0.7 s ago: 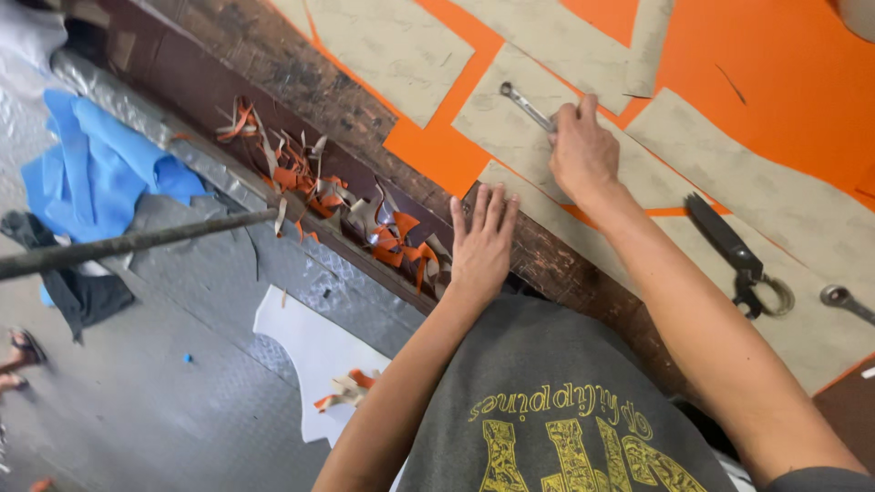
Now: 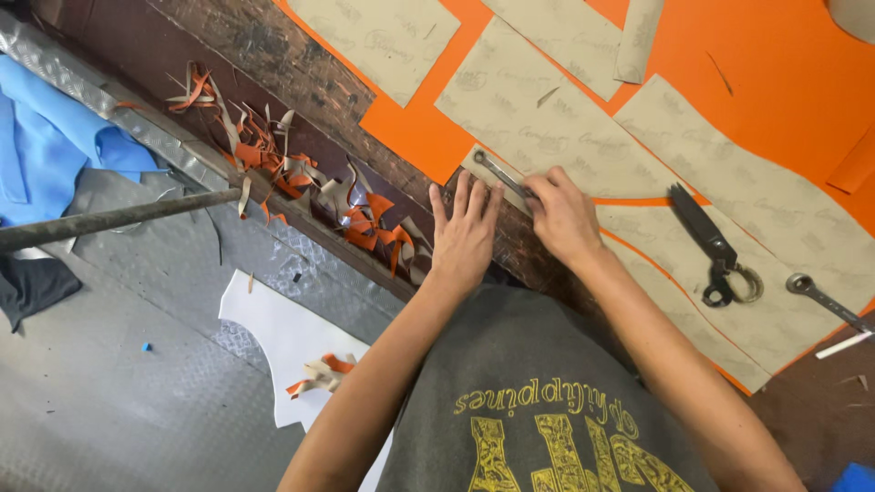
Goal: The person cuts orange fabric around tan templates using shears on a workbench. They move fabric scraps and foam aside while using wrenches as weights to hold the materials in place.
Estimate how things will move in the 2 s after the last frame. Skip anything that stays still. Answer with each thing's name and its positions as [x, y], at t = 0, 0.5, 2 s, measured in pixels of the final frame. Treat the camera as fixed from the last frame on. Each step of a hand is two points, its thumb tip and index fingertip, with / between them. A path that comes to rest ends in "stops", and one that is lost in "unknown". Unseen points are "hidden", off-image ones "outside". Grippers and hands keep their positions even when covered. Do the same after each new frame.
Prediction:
small silver wrench: [505, 176] [522, 201] [522, 201]
left hand: [486, 223]/[496, 178] [487, 233]/[508, 187] outside
right hand: [531, 197]/[526, 180] [609, 257]/[612, 243] [669, 438]/[675, 433]

